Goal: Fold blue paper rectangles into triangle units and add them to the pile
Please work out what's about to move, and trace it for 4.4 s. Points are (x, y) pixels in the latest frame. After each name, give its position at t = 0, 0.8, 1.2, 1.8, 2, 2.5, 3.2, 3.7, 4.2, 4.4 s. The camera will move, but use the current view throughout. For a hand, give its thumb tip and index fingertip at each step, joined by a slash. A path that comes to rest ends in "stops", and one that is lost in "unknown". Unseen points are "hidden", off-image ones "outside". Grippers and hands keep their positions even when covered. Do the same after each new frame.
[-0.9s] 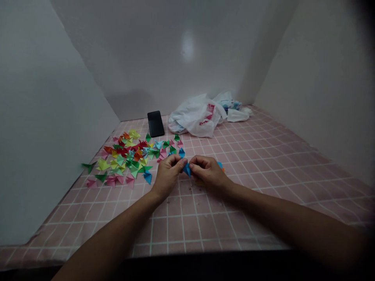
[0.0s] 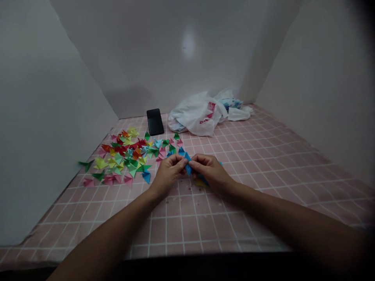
right hand: (187, 162)/(192, 170) (191, 159)/(192, 160) (193, 155)/(193, 161) (194, 155)/(196, 160) (193, 155)/(196, 162) (191, 157)/(196, 163) (193, 153)/(195, 164) (189, 158)/(193, 166) (196, 152)/(201, 163) (195, 154)/(194, 157)

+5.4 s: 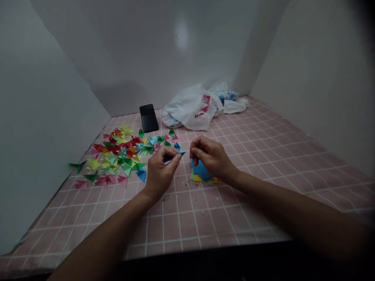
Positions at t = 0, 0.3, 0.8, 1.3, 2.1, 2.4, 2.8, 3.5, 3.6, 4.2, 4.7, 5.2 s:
blue folded origami paper: (182, 155) (182, 156) (183, 163) (184, 158) (181, 156) (180, 157) (182, 152) (184, 159) (185, 159) (180, 158) (185, 159) (186, 159)
left hand: (181, 155)/(177, 159) (183, 156)/(179, 161) (186, 157)/(179, 157) (186, 156)/(180, 151) (189, 158)/(184, 162) (188, 157)/(181, 166) (186, 156)/(181, 159) (185, 153)/(178, 164) (185, 153)/(178, 164) (187, 160)/(181, 164) (185, 153)/(185, 161) (186, 158)/(181, 157)
right hand: (190, 150)/(192, 154) (186, 155)/(187, 157) (184, 155)/(189, 162) (186, 153)/(192, 159) (185, 151)/(191, 159) (185, 153)/(191, 161) (188, 147)/(193, 154) (185, 152)/(192, 161) (185, 153)/(194, 162) (184, 158)/(180, 153) (186, 153)/(191, 157) (186, 153)/(192, 157)

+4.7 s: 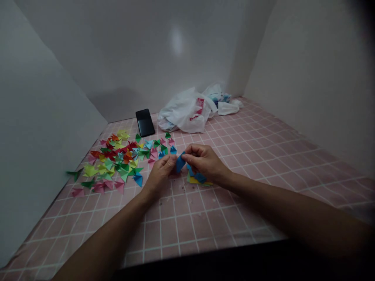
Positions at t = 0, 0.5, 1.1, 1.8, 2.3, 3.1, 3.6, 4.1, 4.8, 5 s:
left hand: (179, 156)/(180, 164) (181, 161)/(176, 160) (180, 160)/(176, 161) (181, 161)/(177, 161) (181, 163)/(176, 164) (181, 162)/(180, 165) (179, 160)/(177, 165) (180, 160)/(180, 166) (181, 161)/(176, 158) (181, 161)/(176, 159)

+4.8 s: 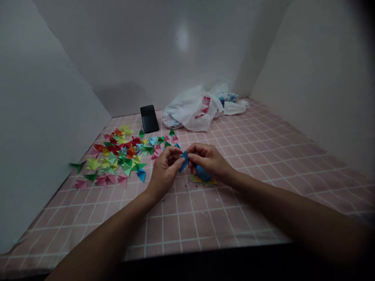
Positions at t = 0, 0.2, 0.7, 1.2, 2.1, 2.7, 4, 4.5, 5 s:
left hand: (186, 159)/(182, 155) (186, 158)/(181, 156) (184, 157)/(180, 158) (185, 157)/(182, 156) (184, 157)/(180, 160) (186, 160)/(182, 163) (194, 164)/(186, 169) (191, 160)/(188, 160) (188, 157)/(184, 170)

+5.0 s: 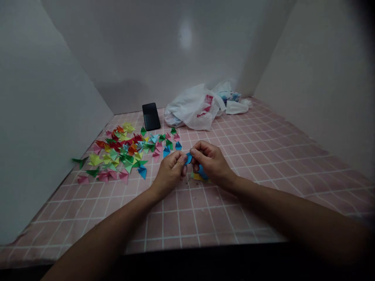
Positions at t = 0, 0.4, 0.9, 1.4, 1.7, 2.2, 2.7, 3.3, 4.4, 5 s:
blue folded origami paper: (189, 158) (188, 156) (189, 157) (190, 152) (188, 159) (181, 156) (183, 157) (186, 154) (185, 158) (184, 151)
left hand: (189, 154)/(185, 167) (192, 156)/(187, 165) (191, 155)/(186, 166) (186, 152)/(184, 164) (183, 151)/(181, 154) (184, 149)/(182, 157) (184, 151)/(183, 158) (188, 156)/(184, 154) (184, 158)/(185, 149) (186, 155)/(182, 155)
right hand: (189, 150)/(194, 156) (187, 152)/(193, 158) (190, 147)/(196, 154) (195, 141)/(201, 148) (190, 147)/(196, 153) (184, 156)/(188, 157) stops

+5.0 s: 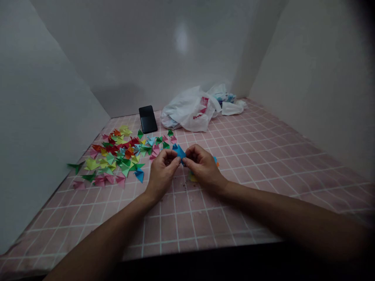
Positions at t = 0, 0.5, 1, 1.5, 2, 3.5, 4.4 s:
blue folded origami paper: (180, 153) (181, 157) (182, 161) (180, 156) (182, 154) stops

